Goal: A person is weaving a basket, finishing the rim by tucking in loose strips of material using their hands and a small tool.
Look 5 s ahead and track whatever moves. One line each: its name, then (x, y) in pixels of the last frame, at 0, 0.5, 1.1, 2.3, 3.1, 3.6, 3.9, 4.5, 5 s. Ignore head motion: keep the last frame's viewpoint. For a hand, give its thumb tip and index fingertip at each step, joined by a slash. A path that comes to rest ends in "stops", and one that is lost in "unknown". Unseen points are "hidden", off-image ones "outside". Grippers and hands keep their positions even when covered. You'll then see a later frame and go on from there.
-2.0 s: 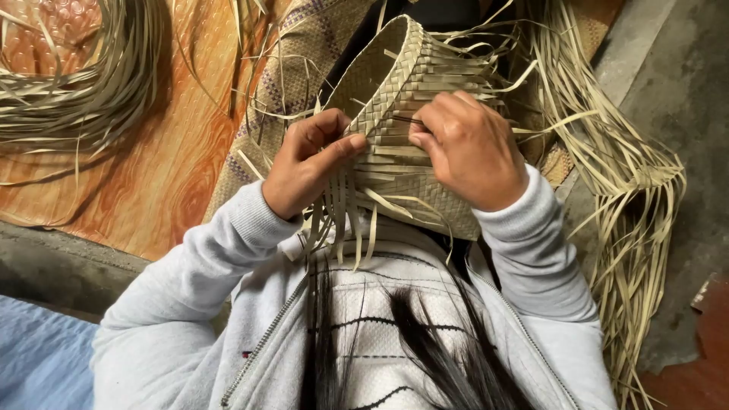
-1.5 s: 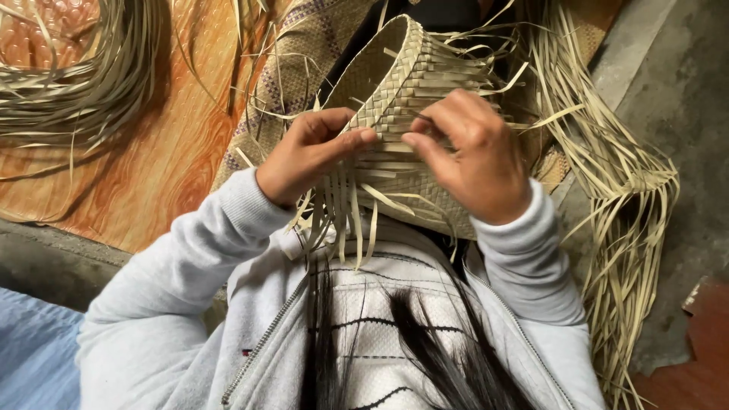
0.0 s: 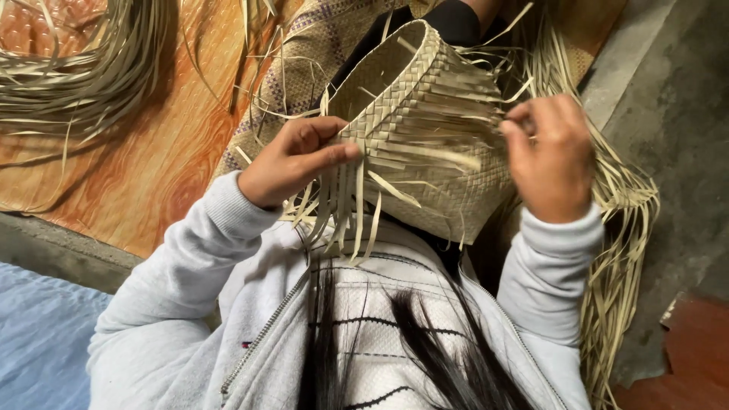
woven straw basket: (419, 128) (431, 124) (436, 101) (476, 131) (474, 136) (474, 134) (469, 126) stops
left hand: (355, 155)/(359, 154) (378, 138)/(363, 144) (479, 126)/(445, 123) (437, 144)/(446, 105) (428, 152)/(411, 149) (421, 160)/(405, 153) (412, 148)/(397, 147) (415, 149)/(392, 154) (403, 150)/(376, 147)
right hand: (504, 126)/(515, 121) (386, 191)/(405, 142) (471, 203)/(505, 165) (494, 193)/(502, 171) (493, 179)/(474, 161) (487, 183)/(468, 170) (480, 177)/(461, 165) (487, 177)/(465, 161) (469, 171)/(451, 160)

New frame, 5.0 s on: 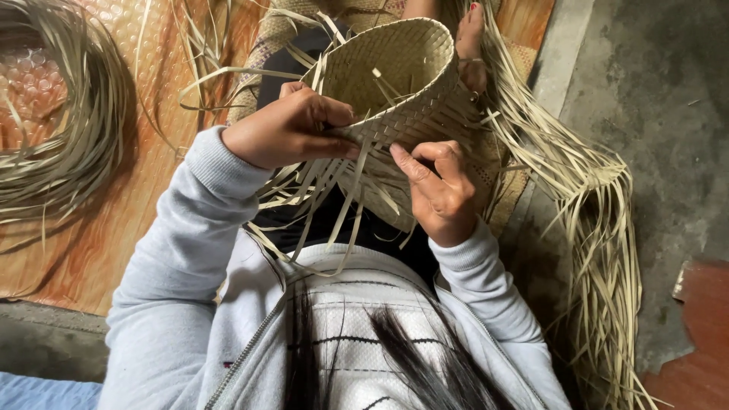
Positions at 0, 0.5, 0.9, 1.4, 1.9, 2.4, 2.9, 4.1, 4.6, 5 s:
woven straw basket: (396, 114) (390, 113) (390, 116) (372, 116) (366, 115) (366, 118) (360, 117) (359, 116) (364, 117) (376, 115)
small dark metal tool: hidden (383, 157) (370, 152) (372, 152) (359, 163) (359, 162) (358, 161) (364, 163) (368, 165) (374, 162)
left hand: (350, 152)/(326, 155) (352, 168)/(328, 165) (334, 136)/(341, 146) (348, 198)/(345, 194) (307, 209)/(326, 176) (267, 136)/(271, 134) (317, 182)/(313, 160) (328, 151)/(328, 146) (347, 157)/(344, 141) (338, 140)/(333, 131)
right hand: (406, 155)/(387, 149) (388, 157)/(385, 154) (381, 156)/(383, 152) (377, 155)/(380, 153) (367, 162)/(368, 160) (366, 164)/(368, 162) (364, 165)/(366, 163) (374, 167)/(376, 165) (375, 167)/(378, 163) (388, 165)/(381, 159)

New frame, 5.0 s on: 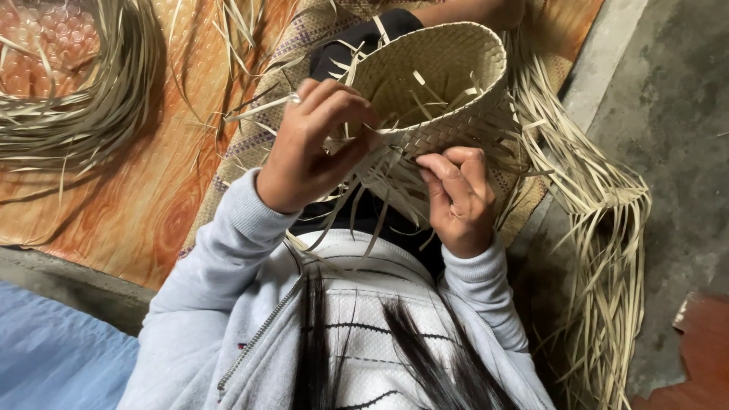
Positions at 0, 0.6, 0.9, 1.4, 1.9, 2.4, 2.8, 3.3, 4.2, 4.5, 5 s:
woven straw basket: (424, 114) (419, 113) (424, 117) (423, 119) (425, 121) (443, 121) (444, 116) (436, 111) (439, 120) (438, 123) (436, 126)
left hand: (383, 136)/(379, 126) (399, 158)/(393, 130) (401, 156)/(400, 131) (399, 162)/(398, 155) (391, 166)/(390, 154) (402, 170)/(408, 160) (410, 168)/(419, 147) (401, 164)/(395, 155) (417, 171)/(412, 159) (426, 162)/(383, 141) (403, 177)/(387, 171)
right hand: (426, 166)/(420, 159) (423, 169)/(415, 164) (429, 175)/(416, 168) (433, 176)/(417, 165) (435, 180)/(421, 173) (441, 186)/(423, 179) (448, 185)/(430, 171) (434, 126)/(430, 122) (447, 137)/(453, 145) (444, 129)/(448, 144) (442, 146)/(452, 155)

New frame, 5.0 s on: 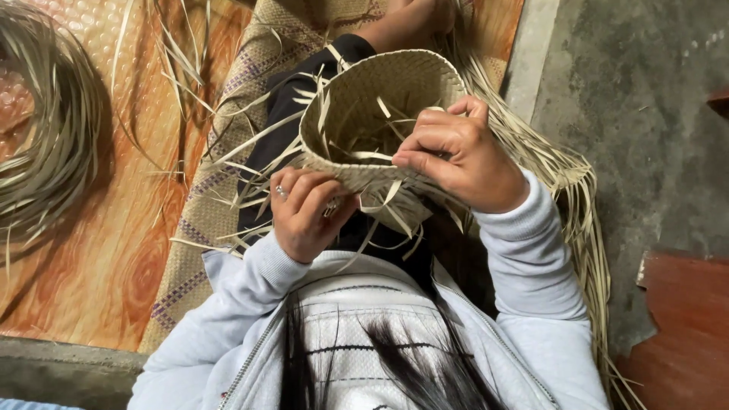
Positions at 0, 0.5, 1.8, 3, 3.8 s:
woven straw basket: (385, 139) (386, 130) (392, 119) (390, 140) (374, 134)
left hand: (363, 191)/(346, 188) (370, 173)/(363, 173) (361, 160)/(381, 147) (347, 154)/(350, 137) (357, 160)/(348, 149)
right hand: (393, 157)/(404, 164) (397, 142)/(407, 145) (404, 178)/(414, 167) (393, 195)/(375, 173) (440, 209)/(427, 194)

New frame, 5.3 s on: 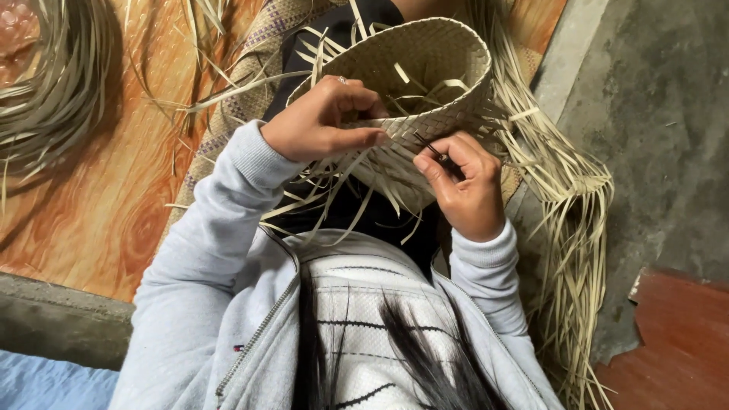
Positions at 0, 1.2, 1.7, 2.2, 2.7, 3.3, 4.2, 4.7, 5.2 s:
woven straw basket: (404, 112) (405, 108) (405, 107) (413, 97) (406, 99) (403, 97) (401, 102) (445, 105) (487, 132)
small dark metal tool: (440, 157) (437, 160) (435, 158) (446, 136) (441, 138) (441, 134) (443, 140) (482, 194) (501, 211)
left hand: (385, 144)/(375, 137) (384, 147)/(376, 134) (385, 140)/(373, 126) (378, 105)/(371, 111) (391, 127)/(384, 112) (377, 117)/(377, 102) (384, 121)/(377, 112) (442, 169)/(439, 146) (522, 185)/(513, 179)
right hand: (416, 161)/(426, 164) (412, 160)/(421, 162) (413, 161)/(423, 161) (430, 142)/(435, 143) (422, 141)/(430, 142) (425, 140)/(433, 142) (426, 146)/(433, 146) (459, 185)/(458, 179) (472, 202)/(481, 195)

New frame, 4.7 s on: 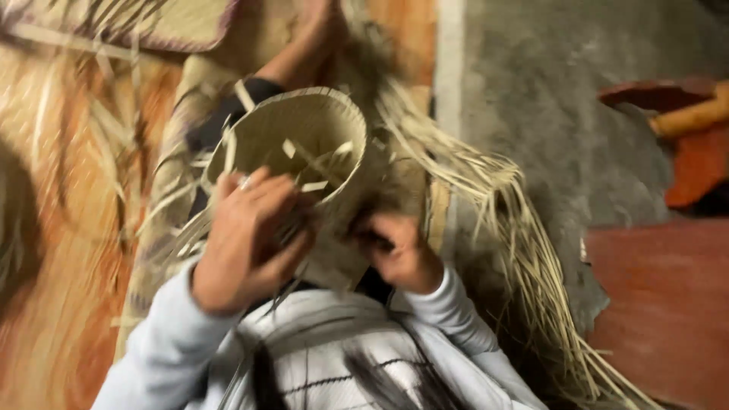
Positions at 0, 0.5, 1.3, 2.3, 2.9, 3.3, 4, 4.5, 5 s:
woven straw basket: (308, 182) (352, 190) (305, 183) (297, 189) (293, 186) (292, 186) (290, 189) (285, 189) (284, 188)
small dark metal tool: (374, 238) (400, 244) (339, 178) (315, 191) (340, 204) (344, 207) (353, 208) (348, 216) (369, 214)
left hand: (318, 235)/(310, 218) (383, 227)/(374, 224) (306, 200)/(293, 190) (304, 213)/(297, 205) (298, 200)/(288, 193) (295, 195)/(285, 187) (284, 205)/(282, 185) (288, 202)/(280, 190) (275, 183)/(274, 182)
right hand: (352, 238)/(349, 232) (373, 246)/(379, 236) (336, 185)/(313, 155) (321, 198)/(323, 193) (327, 212)/(333, 210) (324, 212)/(332, 218) (332, 214)/(340, 218) (327, 222)/(331, 223) (347, 218)/(349, 223)

